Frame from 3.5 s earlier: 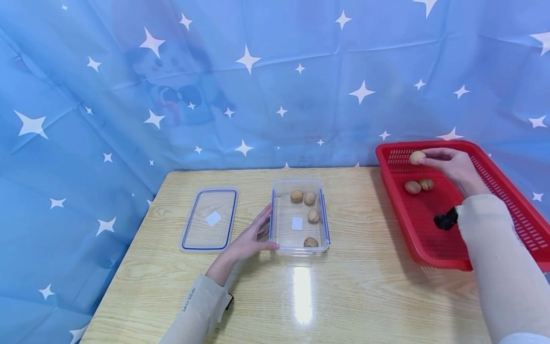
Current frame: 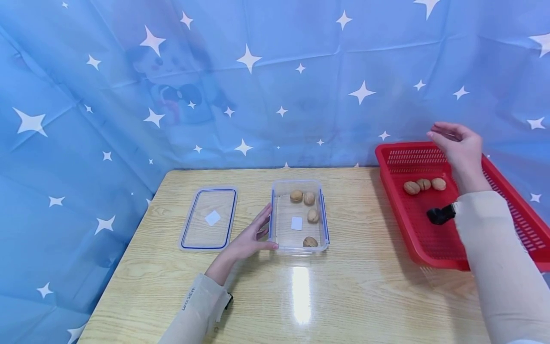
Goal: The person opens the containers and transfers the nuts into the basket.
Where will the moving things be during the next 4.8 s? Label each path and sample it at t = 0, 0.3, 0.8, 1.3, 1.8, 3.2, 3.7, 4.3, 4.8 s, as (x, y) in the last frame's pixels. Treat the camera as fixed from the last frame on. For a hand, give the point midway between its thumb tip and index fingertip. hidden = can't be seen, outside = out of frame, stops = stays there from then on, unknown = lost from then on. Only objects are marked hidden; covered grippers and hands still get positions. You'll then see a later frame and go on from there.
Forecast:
walnut: (296, 196) (296, 196) (296, 196) (296, 196) (296, 196) (296, 196) (296, 195) (283, 201) (281, 206)
right hand: (440, 126) (431, 121) (406, 118) (373, 128) (353, 143) (309, 183) (300, 189) (291, 202) (289, 207)

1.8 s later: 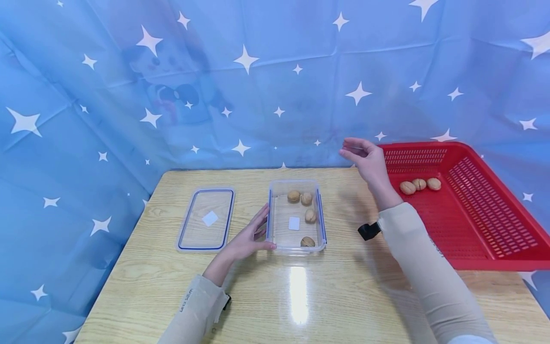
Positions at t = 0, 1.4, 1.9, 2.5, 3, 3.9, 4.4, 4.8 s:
walnut: (294, 196) (294, 196) (293, 195) (280, 201) (278, 206) stops
right hand: (350, 143) (307, 183) (297, 189) (288, 203) (286, 207) stops

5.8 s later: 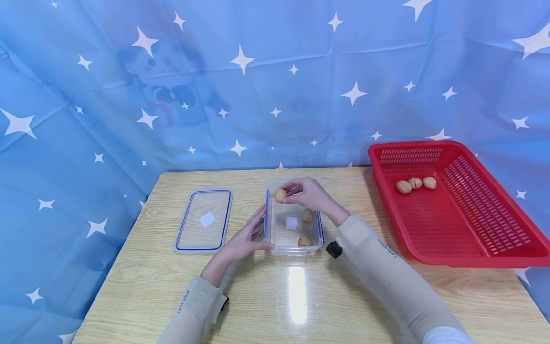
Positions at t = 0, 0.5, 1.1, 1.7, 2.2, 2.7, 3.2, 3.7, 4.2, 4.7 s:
walnut: (280, 195) (293, 181) (319, 160) (355, 142) (383, 142) (393, 151) (398, 162) (393, 180) (391, 189) (392, 193)
right hand: (289, 194) (302, 180) (328, 160) (364, 141) (393, 140) (403, 150) (409, 161) (403, 180) (400, 189) (405, 182)

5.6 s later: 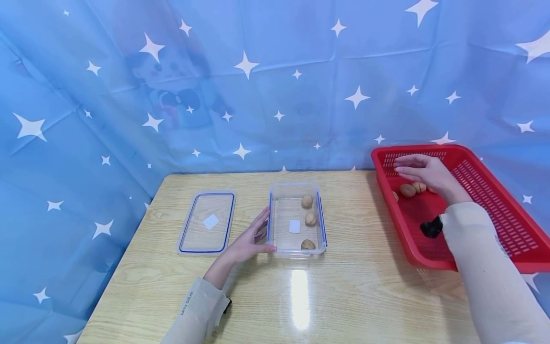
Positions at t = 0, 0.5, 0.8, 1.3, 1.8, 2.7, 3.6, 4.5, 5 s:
walnut: (307, 202) (307, 202) (307, 202) (307, 202) (307, 202) hidden (284, 214) (280, 206) (289, 190)
right hand: (405, 164) (396, 152) (385, 149) (357, 156) (329, 177) (295, 193) (287, 214) (287, 204) (295, 188)

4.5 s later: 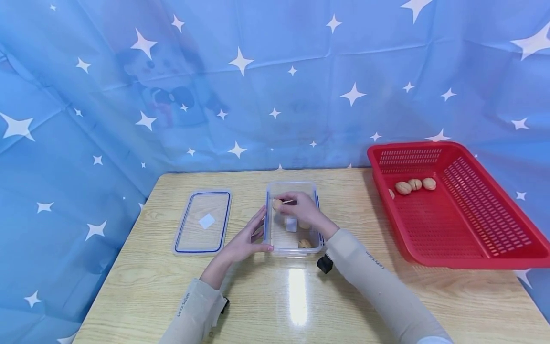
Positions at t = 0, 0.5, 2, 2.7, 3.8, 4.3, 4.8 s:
walnut: (277, 204) (285, 189) (349, 152) (388, 150) (405, 188) (404, 203) (400, 205)
right hand: (283, 203) (292, 186) (357, 149) (395, 147) (411, 188) (409, 203) (413, 202)

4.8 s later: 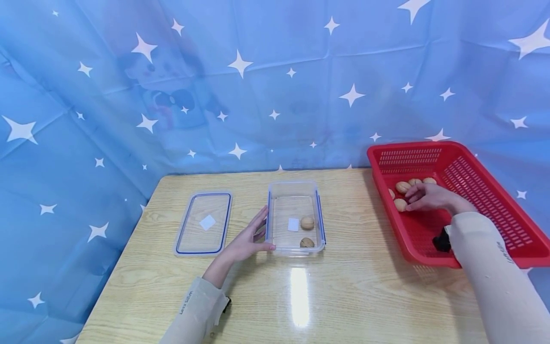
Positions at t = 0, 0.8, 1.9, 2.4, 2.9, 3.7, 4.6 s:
walnut: (307, 223) (307, 223) (307, 223) (307, 223) (290, 236) (277, 242) (275, 240)
right hand: (413, 202) (413, 180) (347, 179) (300, 204) (286, 224) (284, 242) (281, 240)

